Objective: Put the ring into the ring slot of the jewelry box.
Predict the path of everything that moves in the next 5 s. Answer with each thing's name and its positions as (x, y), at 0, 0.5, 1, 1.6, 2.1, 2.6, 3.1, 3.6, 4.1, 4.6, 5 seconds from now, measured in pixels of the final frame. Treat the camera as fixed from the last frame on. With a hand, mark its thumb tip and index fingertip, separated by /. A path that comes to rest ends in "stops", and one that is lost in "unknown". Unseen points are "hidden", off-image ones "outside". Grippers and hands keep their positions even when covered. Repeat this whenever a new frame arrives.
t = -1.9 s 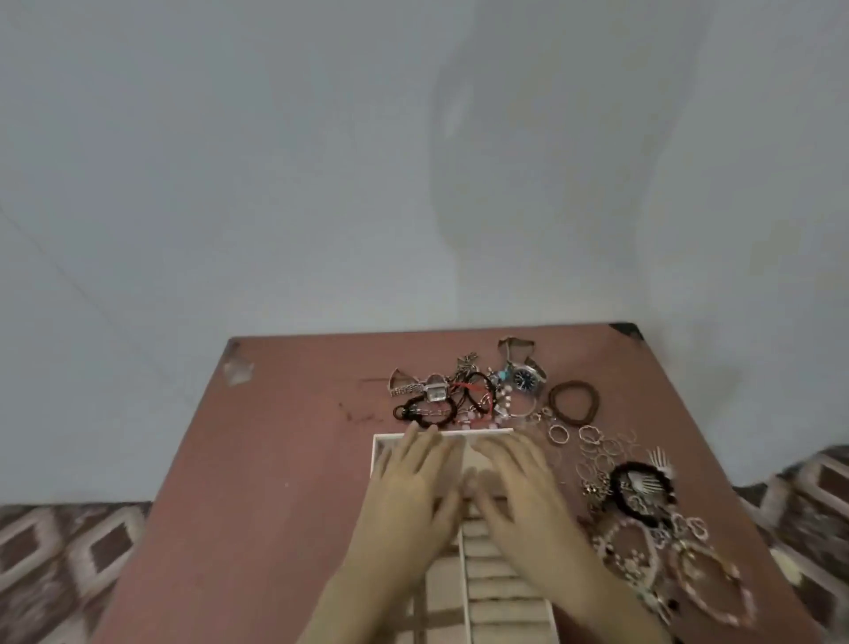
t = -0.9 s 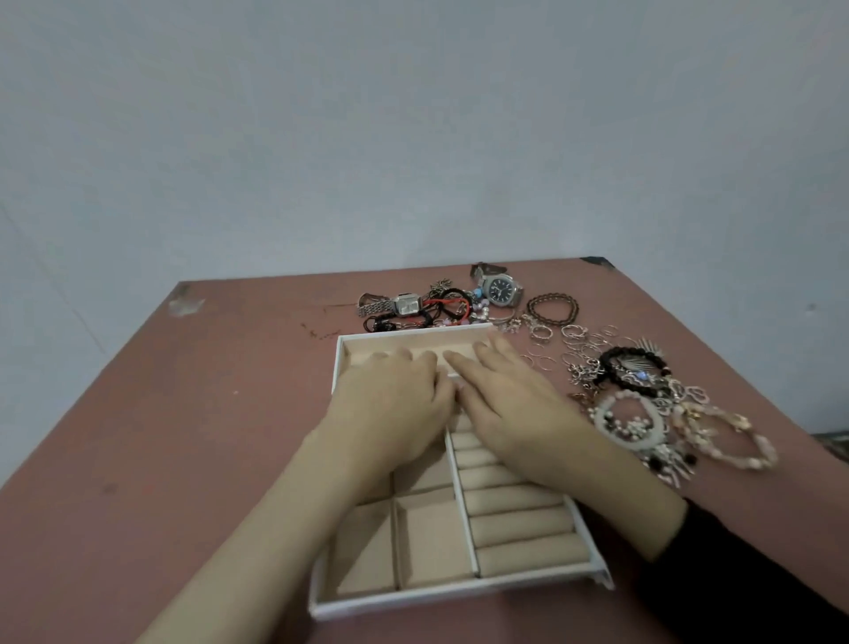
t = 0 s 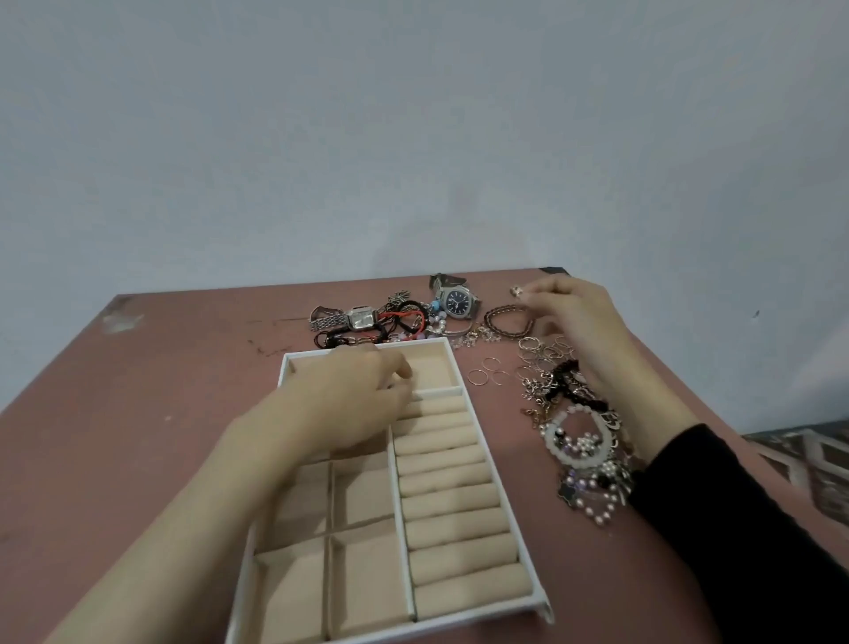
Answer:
chunky ornate metal ring: (517, 291) (553, 278) (565, 272) (414, 398) (401, 414) (412, 412) stops
wide ridged metal ring: (531, 344) hidden hidden (396, 333) (396, 341) (435, 371) (444, 401) stops
thin metal ring: (479, 377) (479, 377) (479, 377) (479, 377) (479, 377) (479, 377) (479, 377) (479, 377) (477, 376) (478, 375) (498, 335)
left hand: (408, 373)/(415, 368) (549, 328)/(525, 319) (548, 316)/(530, 317) (387, 319)/(392, 332) (390, 326)/(400, 324) (431, 375)/(438, 354) (455, 402)/(453, 392) (452, 397)/(458, 393) (434, 371)/(447, 378) (433, 367)/(445, 374) (431, 359)/(442, 362)
right hand: (520, 297)/(516, 297) (559, 282)/(554, 279) (572, 273)/(572, 271) (414, 386)/(409, 391) (406, 407)/(414, 412) (480, 295)/(461, 313) (465, 310)/(449, 330) (484, 317)/(476, 325) (461, 378)/(468, 369) (460, 381)/(479, 374) (493, 335)/(502, 337)

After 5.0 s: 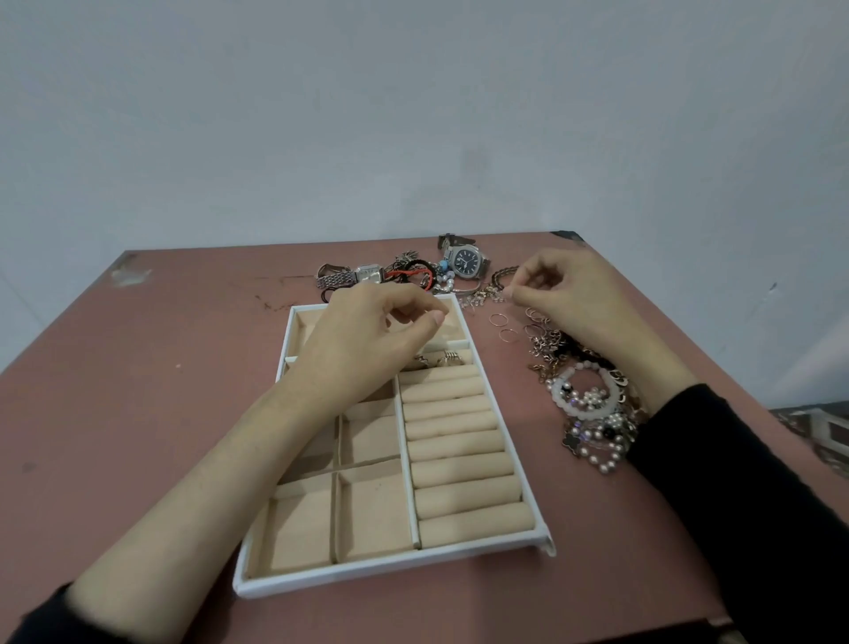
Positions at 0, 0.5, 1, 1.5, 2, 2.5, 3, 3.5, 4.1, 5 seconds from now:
thin metal ring: (507, 292) (499, 318) (515, 283) (516, 280) (442, 304) (444, 307) (440, 323) (436, 374) (438, 397) (441, 386)
slim textured gold ring: hidden hidden hidden hidden (426, 344) (433, 388) (427, 398) (422, 399) (419, 389) (419, 389)
left hand: (438, 310)/(450, 314) (468, 276)/(476, 274) (474, 306)/(460, 278) (483, 293)/(478, 270) (429, 338)/(428, 336) (440, 389)/(443, 381) (422, 395)/(441, 397) (418, 395)/(441, 397) (386, 343)/(418, 344) (387, 346)/(418, 350)
right hand: (502, 292)/(511, 294) (486, 316)/(505, 322) (499, 278)/(515, 284) (507, 273)/(523, 278) (433, 307)/(450, 307) (435, 305)/(453, 304) (432, 321)/(447, 317) (430, 383)/(442, 370) (430, 406)/(445, 394) (444, 380)/(442, 369)

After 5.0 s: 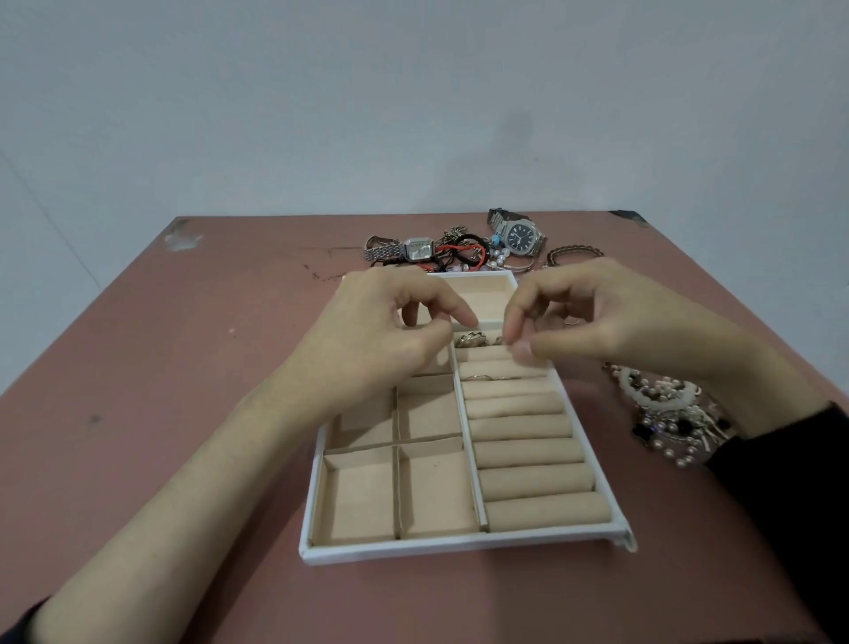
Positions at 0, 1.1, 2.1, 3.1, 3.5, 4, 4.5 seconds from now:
thin metal ring: hidden (559, 319) (508, 300) (503, 298) (493, 297) stops
thin metal ring: hidden hidden (582, 310) (566, 303) (533, 366) (531, 370) (531, 374)
left hand: (450, 319)/(483, 325) (578, 316)/(562, 305) (530, 296)/(526, 287) (528, 288)/(520, 283) (513, 288)/(504, 286) (511, 294)/(499, 292) (514, 294)/(501, 294)
right hand: (508, 358)/(508, 347) (613, 271)/(602, 272) (573, 301)/(602, 307) (551, 306)/(570, 300) (525, 366)/(542, 360) (535, 370)/(554, 369) (525, 367)/(537, 374)

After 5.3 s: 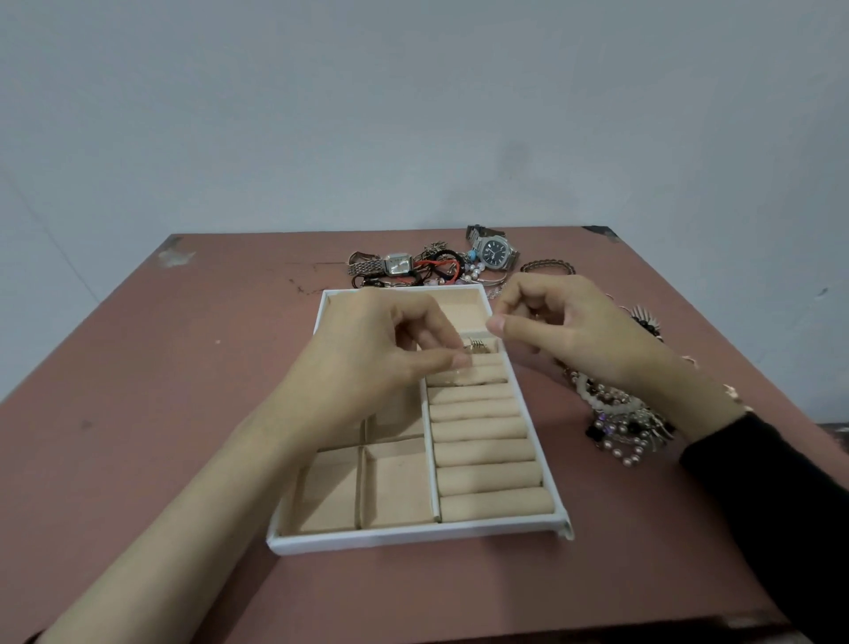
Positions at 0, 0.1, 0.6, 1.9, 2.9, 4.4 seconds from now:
thin metal ring: (462, 363) (454, 383) (451, 396) (445, 402) stops
thin metal ring: hidden hidden hidden (565, 306) (561, 305) (472, 377)
large thin metal ring: hidden hidden hidden (544, 322) (544, 308) (430, 302)
left hand: (479, 360)/(468, 352) (470, 382)/(457, 378) (462, 389)/(474, 383) (554, 314)/(546, 292) (549, 313)/(541, 302) (438, 290)/(446, 284)
right hand: (483, 322)/(500, 333) (482, 323)/(497, 333) (487, 317)/(497, 326) (595, 247)/(589, 254) (547, 298)/(560, 290) (468, 383)/(491, 378)

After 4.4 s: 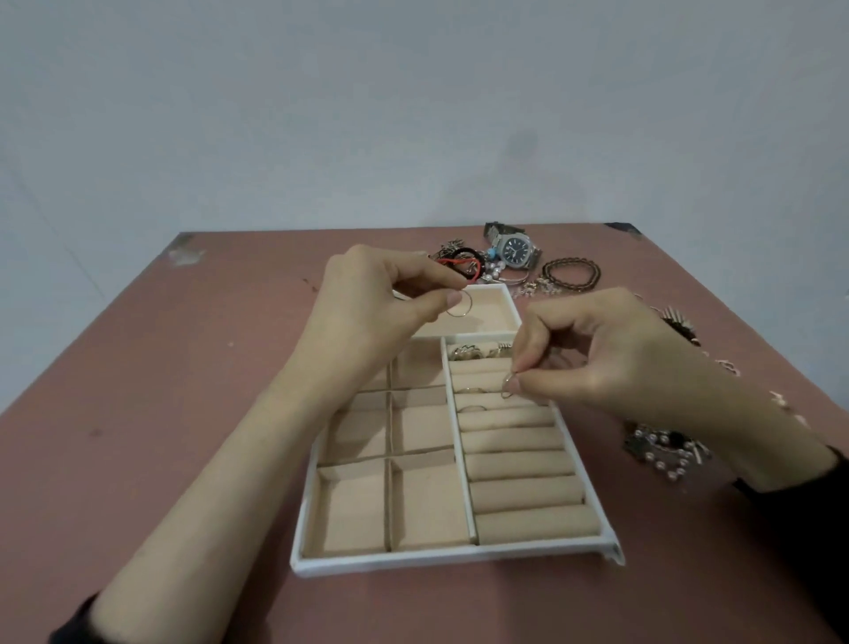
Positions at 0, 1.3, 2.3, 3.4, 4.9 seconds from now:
thin metal ring: (511, 385) (500, 406) hidden hidden (504, 407)
large thin metal ring: (459, 303) (458, 304) (536, 399) stops
left hand: (465, 290)/(476, 284) (465, 291)/(475, 285) (553, 401)/(552, 391) (544, 379)/(544, 383) (539, 322)/(539, 336)
right hand: (500, 390)/(527, 385) (496, 405)/(498, 399) (530, 285)/(538, 302) (576, 270)/(578, 280) (579, 282)/(593, 291)

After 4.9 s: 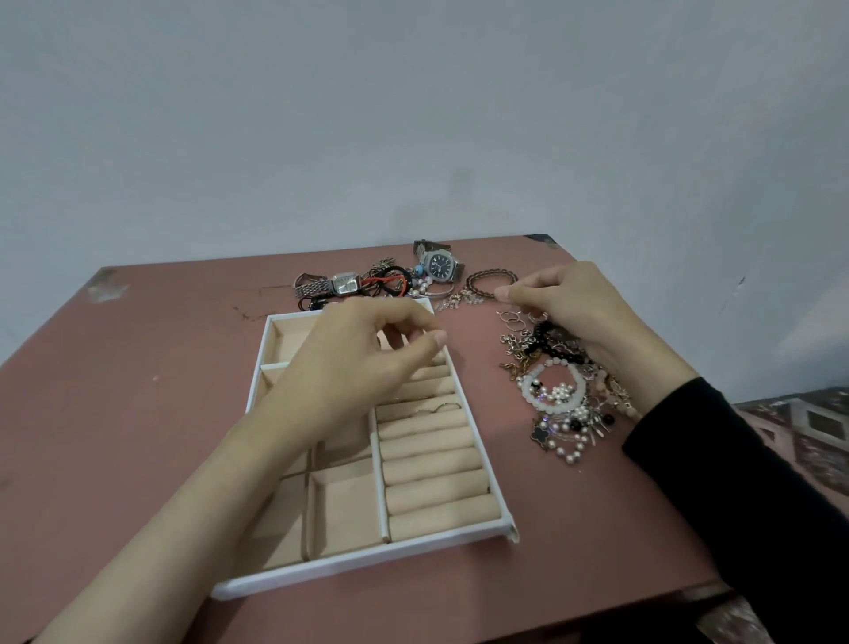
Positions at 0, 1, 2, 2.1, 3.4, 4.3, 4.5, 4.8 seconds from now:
thin metal ring: hidden (515, 315) (395, 430) (395, 432) hidden hidden (395, 435) (395, 435)
thin metal ring: (504, 297) (479, 295) (374, 320) (371, 318) (435, 420) (421, 430) stops
left hand: (446, 332)/(447, 344) (477, 297)/(479, 286) (372, 310)/(371, 310) (368, 307)/(367, 309) (440, 425)/(442, 414) (430, 380)/(441, 382) (436, 332)/(450, 332) (502, 299)/(513, 288)
right hand: (490, 293)/(502, 299) (477, 283)/(481, 294) (384, 435)/(400, 432) (385, 436)/(402, 435) (433, 286)/(446, 321) (494, 257)/(495, 278) (529, 283)/(525, 290) (542, 294)/(538, 297)

